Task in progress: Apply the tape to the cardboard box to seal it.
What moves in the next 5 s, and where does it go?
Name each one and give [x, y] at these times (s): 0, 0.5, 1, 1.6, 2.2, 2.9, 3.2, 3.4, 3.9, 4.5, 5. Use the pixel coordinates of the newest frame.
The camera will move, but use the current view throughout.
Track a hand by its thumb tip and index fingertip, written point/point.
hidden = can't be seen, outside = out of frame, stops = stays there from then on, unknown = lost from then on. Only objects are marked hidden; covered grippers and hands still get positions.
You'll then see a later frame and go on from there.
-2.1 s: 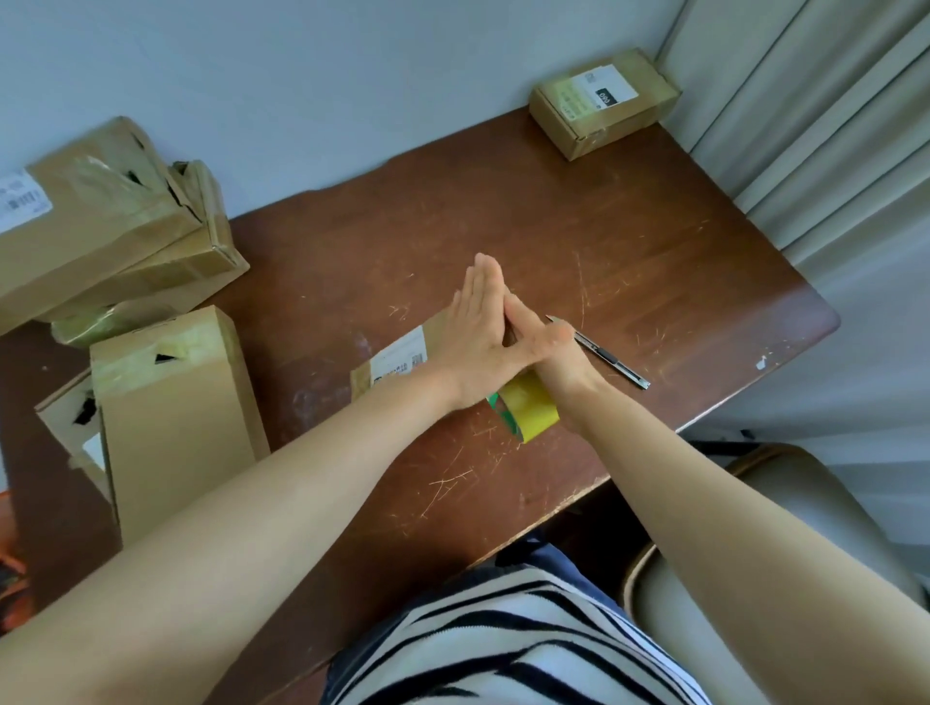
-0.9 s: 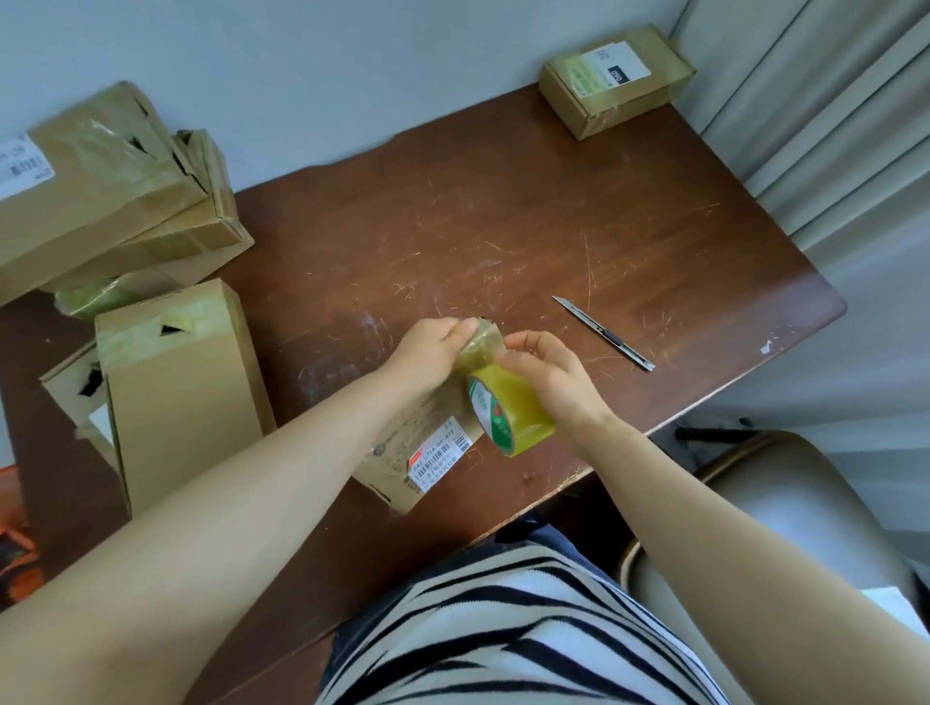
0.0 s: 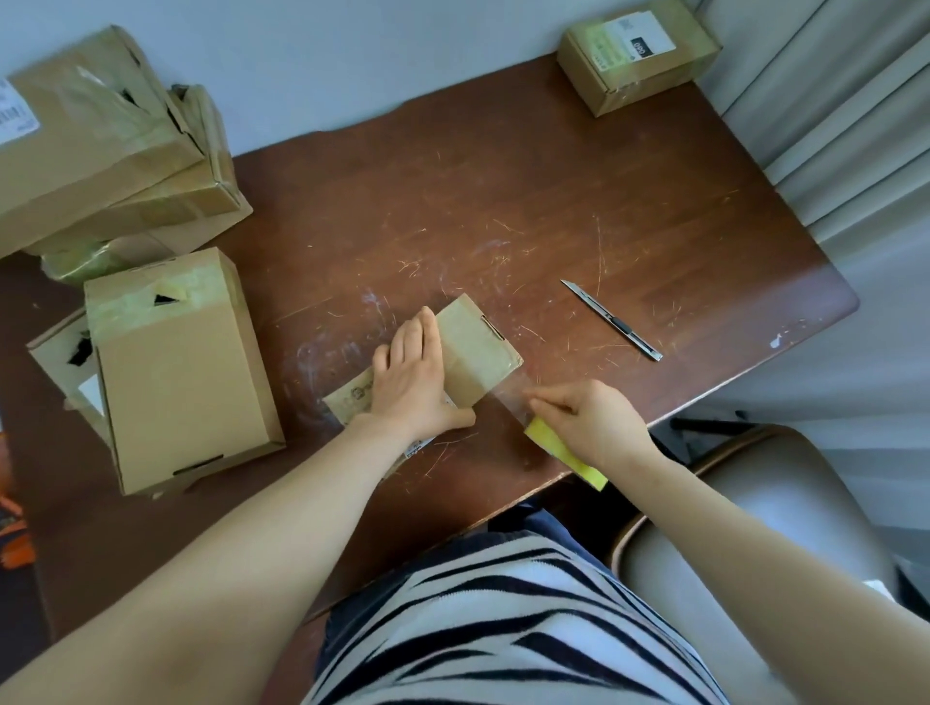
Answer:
small flat cardboard box with white label and printed icons: [436, 378] [426, 375] [470, 354] [421, 405] [400, 381] [425, 371] [427, 368] [430, 354] [436, 335] [446, 336] [446, 336]
yellow packing tape roll: [564, 452] [556, 444] [543, 356] [520, 389] [481, 353] [541, 455] [539, 453] [532, 444] [525, 430] [521, 426] [504, 431]
slim metal utility knife: [612, 320] [612, 320] [612, 320] [612, 320] [612, 320] [612, 320] [612, 320] [612, 320] [612, 320] [597, 297] [570, 285]
left hand: [475, 414]/[423, 306] [507, 395]/[487, 317] [480, 358]/[484, 301] [484, 345]/[457, 355] [477, 412]/[431, 297] [478, 406]/[498, 344] [466, 402]/[511, 376] [465, 389]/[515, 354] [482, 377]/[497, 346] [510, 391]/[509, 384] [502, 375]/[494, 386]
right hand: [536, 396]/[520, 398] [518, 400]/[509, 402] [516, 325]/[499, 296] [508, 355]/[492, 339] [473, 339]/[455, 288] [518, 404]/[517, 421] [507, 403]/[510, 417] [503, 408]/[501, 394] [505, 384]/[519, 365] [600, 314]/[595, 306] [566, 308]/[561, 295]

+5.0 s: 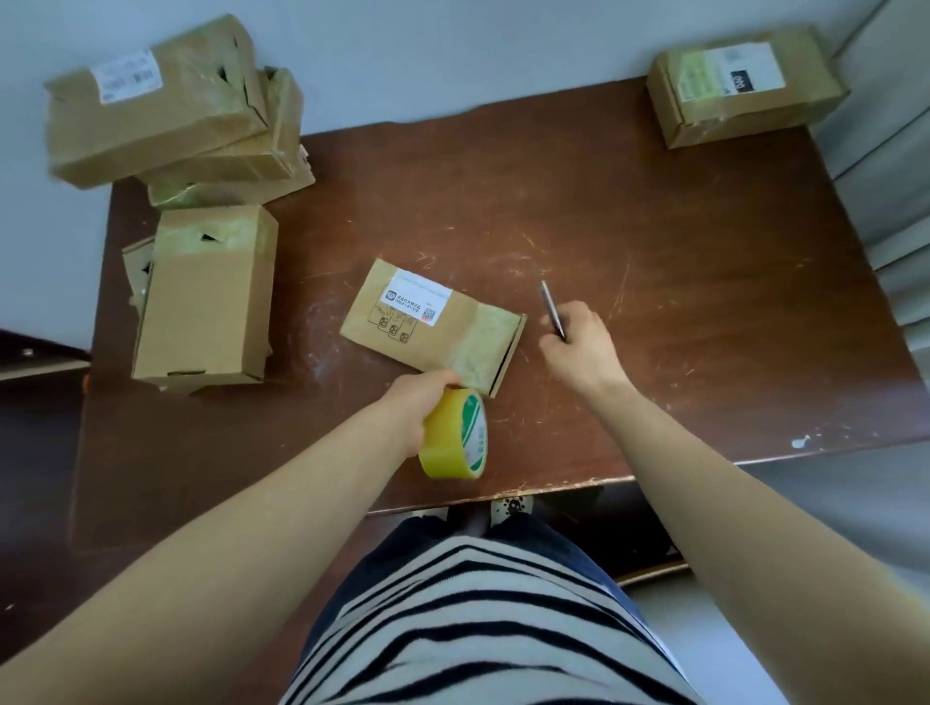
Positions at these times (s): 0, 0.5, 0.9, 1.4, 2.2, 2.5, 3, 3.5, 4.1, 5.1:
small flat cardboard box with white label and printed icons: [433, 327] [433, 327] [433, 327] [433, 327] [433, 327] [428, 332] [426, 331] [430, 333] [417, 344] [417, 344]
yellow packing tape roll: [453, 435] [438, 468] [441, 459] [439, 451] [437, 451] [431, 463] [402, 451] [390, 433] [383, 396] [337, 322]
slim metal utility knife: [554, 313] [470, 309] [484, 362] [466, 399] [591, 349] stops
left hand: [466, 382]/[461, 390] [466, 412]/[439, 415] [447, 399]/[433, 402] [452, 401]/[452, 403] [452, 397]/[449, 401] [448, 405]/[438, 407] [416, 395]/[410, 394] [401, 374]/[405, 370] [402, 345]/[397, 344] [318, 232]/[327, 252]
right hand: [548, 335]/[547, 321] [480, 339]/[485, 325] [488, 364]/[517, 380] [526, 389]/[505, 391] [490, 355]/[479, 322] [450, 382]/[446, 333] [446, 390]/[447, 333] [455, 396]/[443, 338] [445, 332]/[434, 329] [340, 245]/[335, 237]

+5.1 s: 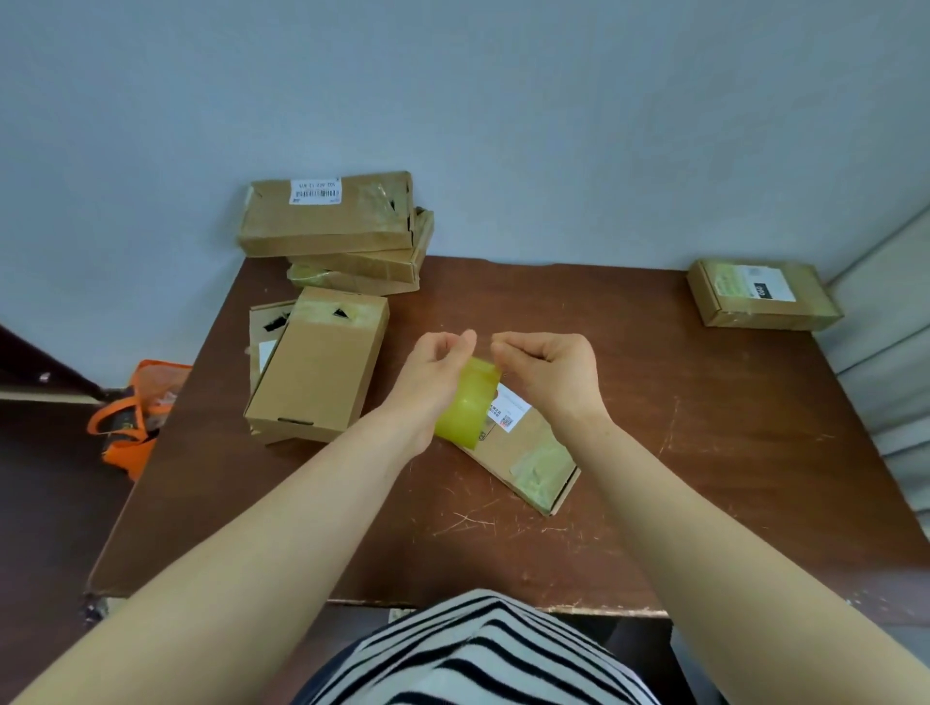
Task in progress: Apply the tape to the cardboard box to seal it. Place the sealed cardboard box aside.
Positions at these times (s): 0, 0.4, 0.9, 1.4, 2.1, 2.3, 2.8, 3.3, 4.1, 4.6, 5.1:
small flat cardboard box with white label and printed icons: [520, 443] [520, 443] [520, 443] [520, 443] [520, 443] [520, 443] [532, 414] [579, 393] [752, 317] [797, 293] [782, 277]
yellow packing tape roll: [466, 403] [468, 406] [473, 408] [469, 412] [383, 447] [381, 464] [395, 473] stops
left hand: [475, 330]/[471, 346] [460, 338]/[469, 352] [464, 345]/[471, 354] [474, 359]/[474, 362] [406, 477]/[436, 414] [440, 493]/[427, 425] [484, 376]/[454, 382] [530, 344]/[521, 372] [699, 301]/[708, 314] [745, 294]/[740, 282] [760, 294]/[763, 277]
right hand: [491, 343]/[487, 336] [503, 350]/[491, 326] [494, 352]/[486, 351] [481, 358]/[483, 370] [477, 453]/[466, 437] [561, 445]/[542, 422] [594, 436]/[604, 437] [623, 413]/[643, 398] [818, 319]/[819, 293] [883, 303]/[877, 297] [869, 297]/[848, 286]

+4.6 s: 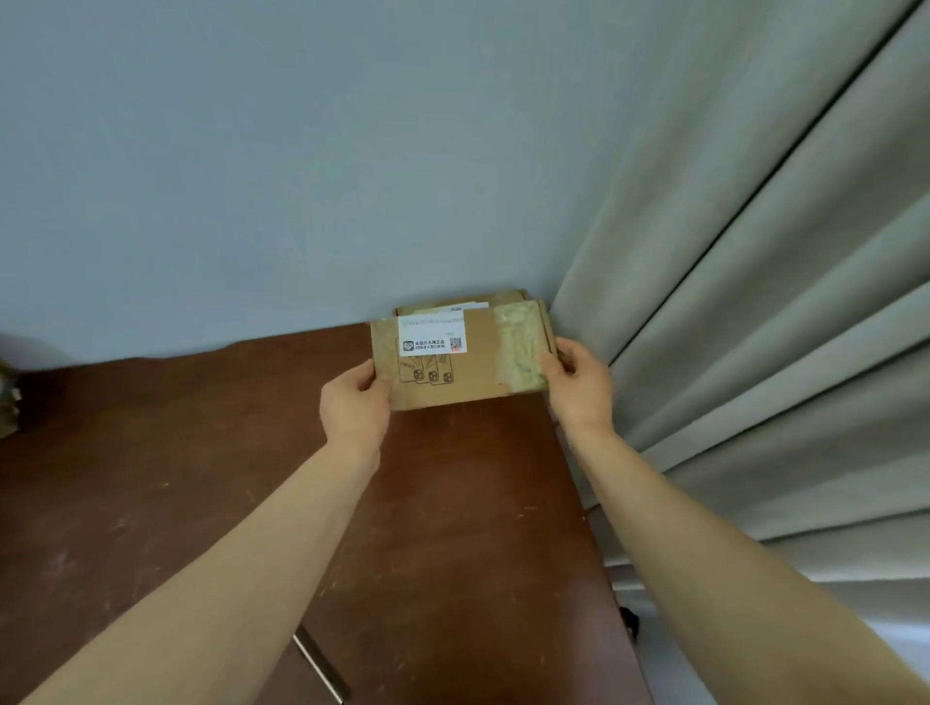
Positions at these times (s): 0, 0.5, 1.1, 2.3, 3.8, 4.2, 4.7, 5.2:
small flat cardboard box with white label and printed icons: [461, 353] [478, 318] [487, 314] stops
plain cardboard box with taped triangular hole: outside outside outside outside [121, 704] [123, 704] [132, 703] outside
left hand: [382, 378]/[384, 359] [426, 360]/[437, 333] [249, 386]/[243, 397] outside [96, 609]/[69, 568] [115, 610]/[86, 560] [122, 603]/[98, 561] [115, 607]/[97, 560]
right hand: [542, 354]/[548, 340] [563, 328]/[548, 315] [346, 372]/[309, 367] outside [120, 692]/[126, 609] [116, 677]/[126, 600] [124, 674]/[133, 593] [120, 674]/[126, 599]

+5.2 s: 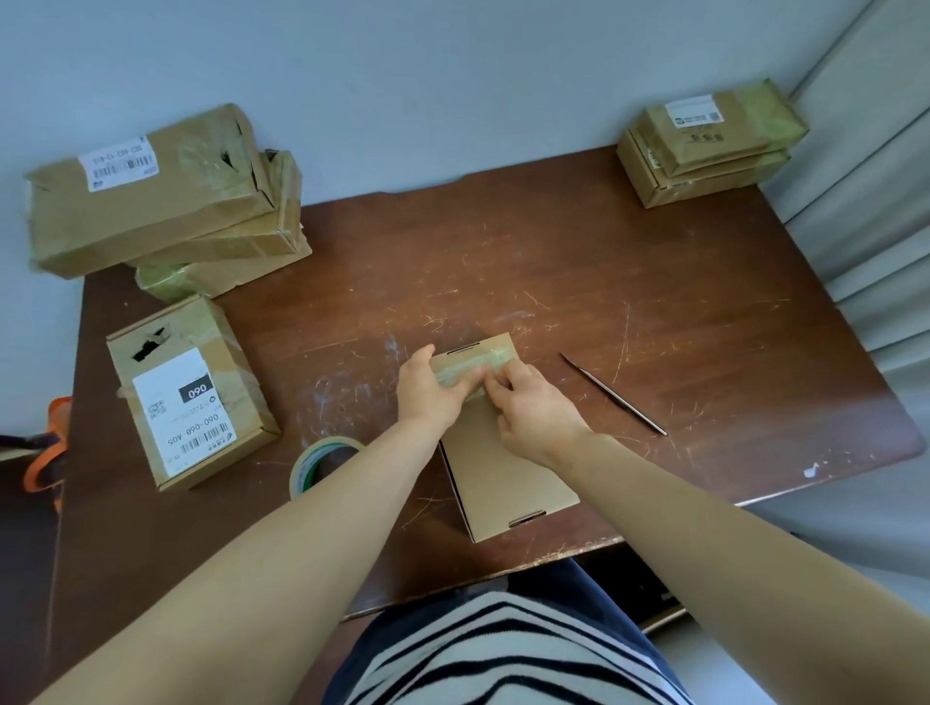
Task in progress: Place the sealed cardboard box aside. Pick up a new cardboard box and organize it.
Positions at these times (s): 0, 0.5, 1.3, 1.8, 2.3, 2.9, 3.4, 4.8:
yellow packing tape roll: [328, 470] [328, 470] [328, 470] [336, 416] [396, 351] [414, 306] [422, 325] [774, 338]
left hand: [479, 365]/[431, 343] [479, 368]/[429, 342] [320, 335]/[324, 352] [221, 366]/[257, 372] [345, 348]/[364, 334] [364, 320]/[366, 322] [366, 299]/[374, 301] [596, 303]/[604, 303]
right hand: [503, 407]/[480, 362] [492, 397]/[513, 350] [387, 453]/[351, 445] [332, 410]/[334, 418] [420, 325]/[396, 328] [410, 325]/[401, 317] [482, 304]/[506, 300] [714, 306]/[758, 310]

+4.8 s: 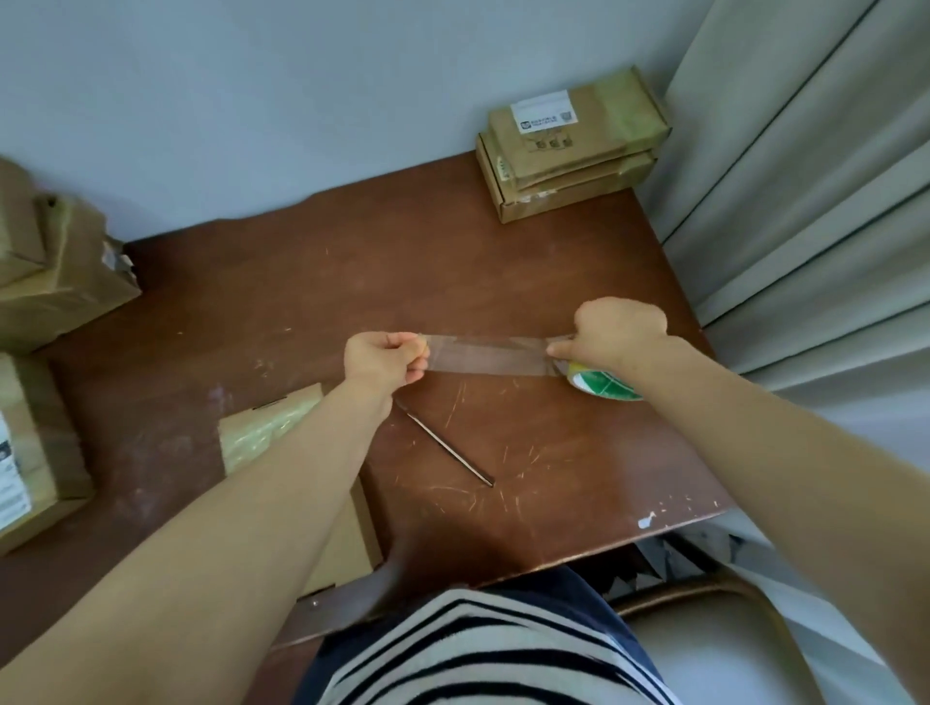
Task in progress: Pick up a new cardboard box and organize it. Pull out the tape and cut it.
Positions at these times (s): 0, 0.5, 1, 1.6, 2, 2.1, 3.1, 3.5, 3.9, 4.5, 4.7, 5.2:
yellow packing tape roll: [606, 376] [565, 349] stops
slim metal utility knife: [445, 443] [445, 443] [445, 443] [485, 396] [484, 380] [483, 381] [478, 497] stops
plain cardboard box with taped triangular hole: [308, 491] [308, 491] [308, 491] [308, 491] [308, 491] [308, 491] [308, 491] [308, 491] [308, 491] [292, 498] [292, 498] [281, 509]
strip of clear tape: [487, 355] [456, 361] [455, 361] [453, 365] [452, 365] [452, 365] [361, 370] [236, 381] [233, 398] [282, 374] [291, 379] [264, 420]
left hand: [419, 342]/[423, 344] [409, 355]/[407, 350] [421, 355]/[408, 343] [419, 352]/[417, 348] [420, 348]/[420, 348] [420, 348]/[422, 348] [335, 350]/[335, 346] [186, 350]/[202, 373] [184, 365]/[209, 392] [300, 485]/[293, 405] [305, 494]/[289, 411] [180, 390]/[223, 416]
right hand: [548, 341]/[591, 345] [509, 414]/[501, 350] [428, 458]/[446, 426] [503, 415]/[498, 404] [499, 397]/[505, 392] [503, 403]/[507, 392] [390, 363]/[392, 371] [303, 361]/[317, 368] [254, 395]/[265, 394] [312, 375]/[318, 378] [320, 384]/[324, 386] [300, 412]/[301, 413]

